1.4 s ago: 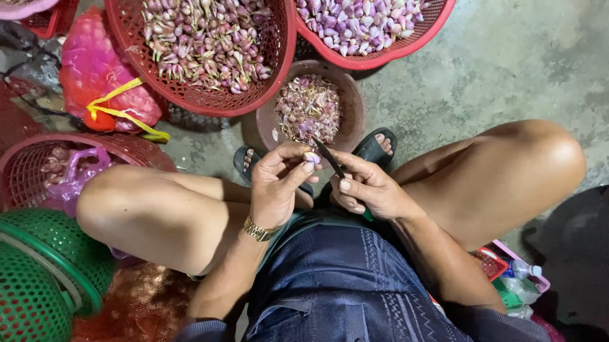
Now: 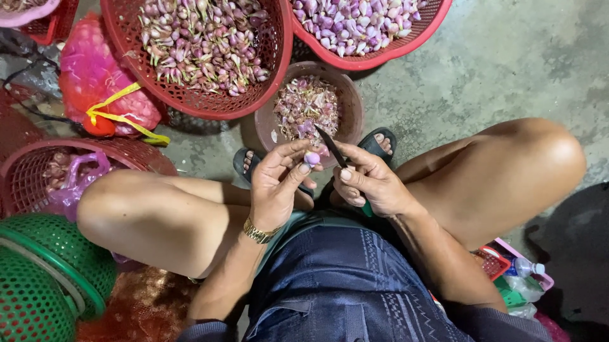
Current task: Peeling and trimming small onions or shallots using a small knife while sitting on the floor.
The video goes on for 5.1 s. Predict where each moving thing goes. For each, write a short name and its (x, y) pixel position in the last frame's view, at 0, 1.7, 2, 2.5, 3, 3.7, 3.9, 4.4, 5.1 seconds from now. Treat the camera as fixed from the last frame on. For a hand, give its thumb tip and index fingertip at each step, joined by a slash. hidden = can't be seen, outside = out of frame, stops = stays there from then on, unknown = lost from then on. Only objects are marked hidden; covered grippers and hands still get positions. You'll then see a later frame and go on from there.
small knife with green handle: (344, 165) (395, 133) (371, 163) (346, 171) (345, 176) (340, 183) (340, 182) (340, 178) (344, 169)
small purple shallot: hidden hidden hidden (314, 148) (315, 158) (318, 160) (316, 160) (317, 163) (309, 153)
left hand: (309, 163)/(307, 141) (306, 129)/(306, 135) (313, 125)/(316, 122) (315, 154)/(315, 131) (314, 161)/(312, 149) (318, 167)/(312, 154) (320, 170)/(313, 159) (326, 171)/(319, 166) (311, 158)/(308, 145)
right hand: (346, 173)/(336, 142) (388, 140)/(398, 103) (371, 147)/(367, 112) (349, 171)/(334, 131) (350, 186)/(331, 149) (344, 200)/(327, 160) (344, 198)/(328, 159) (344, 191)/(328, 156) (351, 192)/(337, 152)

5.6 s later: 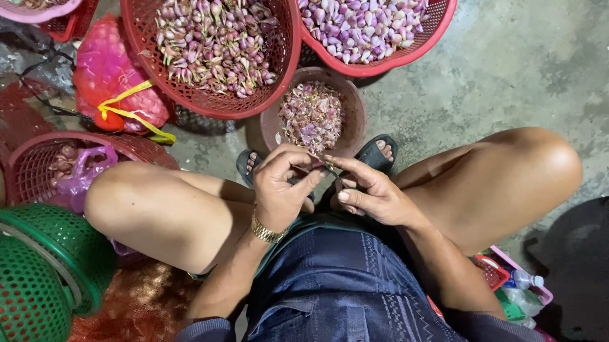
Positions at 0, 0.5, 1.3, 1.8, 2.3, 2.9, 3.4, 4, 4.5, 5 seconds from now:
small knife with green handle: (337, 175) (339, 177) (348, 171) (340, 181) (341, 175) (355, 162) (366, 144) (344, 147) (339, 157) (335, 177)
small purple shallot: (315, 164) (316, 162) (319, 158) (318, 162) (318, 159) (309, 152) hidden hidden hidden hidden
small purple shallot: hidden hidden hidden hidden hidden hidden hidden hidden (303, 122) (312, 161)
left hand: (323, 168)/(313, 162) (321, 166)/(312, 158) (318, 164)/(318, 148) (320, 169)/(315, 157) (319, 166)/(316, 148) (310, 156)/(307, 151) (256, 26)/(251, 17) (244, 53)/(240, 43) (304, 124)/(301, 108) (317, 168)/(311, 153)
right hand: (343, 193)/(329, 161) (340, 192)/(327, 158) (349, 183)/(338, 146) (342, 192)/(326, 155) (344, 185)/(330, 154) (351, 166)/(346, 131) (356, 147)/(346, 141) (333, 160)/(326, 142) (341, 162)/(328, 127) (340, 189)/(323, 152)

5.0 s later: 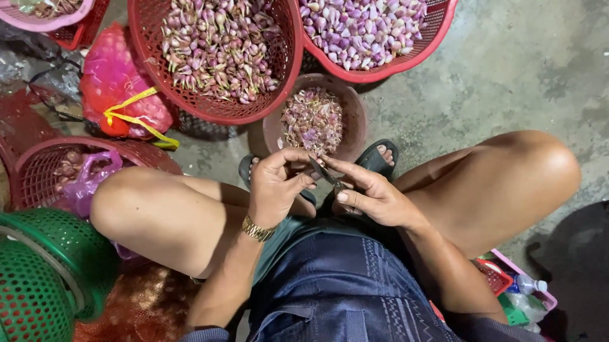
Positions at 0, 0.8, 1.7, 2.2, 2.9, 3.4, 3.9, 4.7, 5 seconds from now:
small knife with green handle: (336, 183) (338, 180) (341, 183) (350, 168) (337, 180) (343, 178) (350, 173) (366, 150) (343, 157)
left hand: (318, 174)/(312, 159) (328, 175)/(318, 169) (328, 172)/(316, 164) (317, 167)/(321, 159) (318, 172)/(314, 162) (321, 170)/(316, 152) (313, 163)/(309, 158) (264, 36)/(271, 28) (274, 43)/(274, 43)
right hand: (341, 195)/(324, 158) (343, 191)/(328, 163) (345, 196)/(331, 164) (350, 181)/(341, 152) (346, 196)/(329, 164) (346, 188)/(332, 157) (347, 176)/(338, 145) (346, 166)/(340, 160) (334, 170)/(334, 128)

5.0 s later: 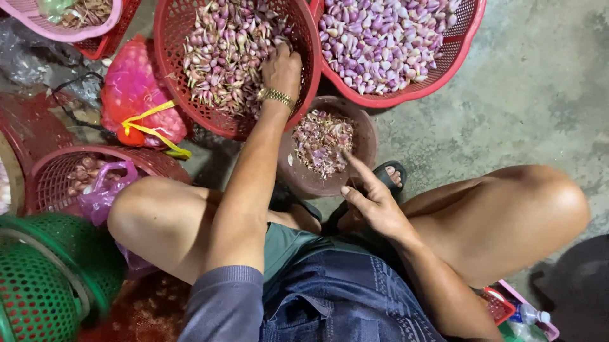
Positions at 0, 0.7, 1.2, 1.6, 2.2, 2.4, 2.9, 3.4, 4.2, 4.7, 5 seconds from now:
small knife with green handle: (354, 181) (354, 188) (350, 208) (350, 203) (353, 209) stops
small purple shallot: hidden (320, 150) (328, 187) (330, 188) (329, 184) (331, 189) (342, 198) (333, 187) stops
left hand: (291, 63)/(292, 64) (322, 152)/(320, 138) (337, 197)/(329, 183) (340, 198)/(329, 191) (331, 186)/(325, 173) (341, 199)/(330, 184) (342, 197)/(341, 193) (334, 192)/(330, 180) stops
right hand: (345, 193)/(347, 152) (359, 198)/(345, 167) (352, 221)/(340, 183) (351, 215)/(339, 184) (356, 223)/(345, 184) (354, 220)/(344, 186) (355, 208)/(347, 187) (357, 217)/(344, 183) (359, 213)/(343, 181) stops

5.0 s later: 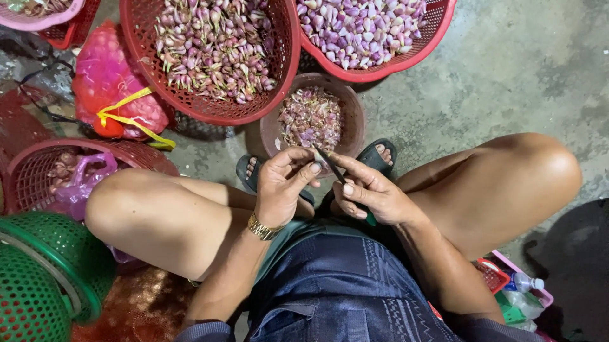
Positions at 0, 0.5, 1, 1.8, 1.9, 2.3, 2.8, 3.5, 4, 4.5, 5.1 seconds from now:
small knife with green handle: (342, 180) (343, 173) (344, 168) (361, 149) (352, 161) (336, 162) (341, 168) (334, 185) (335, 181) (337, 176) (337, 170)
small purple shallot: hidden hidden hidden hidden hidden (265, 48) (316, 143) (313, 165) (314, 166) (322, 168) (321, 159)
left hand: (318, 166)/(314, 156) (319, 167)/(317, 152) (316, 158)/(316, 144) (268, 49)/(266, 38) (270, 51)/(267, 38) (275, 50)/(269, 41) (313, 143)/(312, 125) (313, 173)/(306, 157) (322, 175)/(310, 167) (326, 175)/(317, 167) (320, 164)/(316, 149)
right hand: (347, 186)/(329, 155) (347, 181)/(334, 152) (347, 177)/(338, 148) (342, 167)/(336, 150) (337, 171)/(334, 141) (331, 168)/(327, 131) (343, 171)/(327, 135) (340, 197)/(323, 161) (338, 191)/(321, 161) (341, 187)/(328, 166) (342, 178)/(332, 154)

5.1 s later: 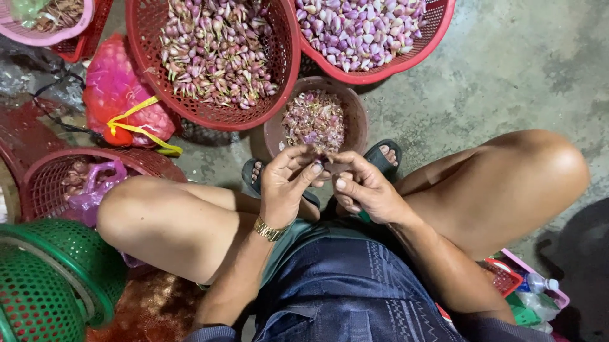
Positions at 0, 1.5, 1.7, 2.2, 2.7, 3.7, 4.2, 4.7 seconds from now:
small knife with green handle: (335, 172) (347, 161) (342, 174) (335, 181) (344, 160) (338, 183) stops
left hand: (318, 166)/(314, 151) (319, 171)/(319, 158) (314, 168)/(311, 156) (324, 173)/(310, 166) (313, 165)/(313, 148) (317, 172)/(311, 159) stops
right hand: (340, 179)/(330, 156) (347, 169)/(342, 149) (342, 185)/(334, 143) (339, 194)/(325, 159) (347, 172)/(335, 146) (344, 192)/(326, 158) stops

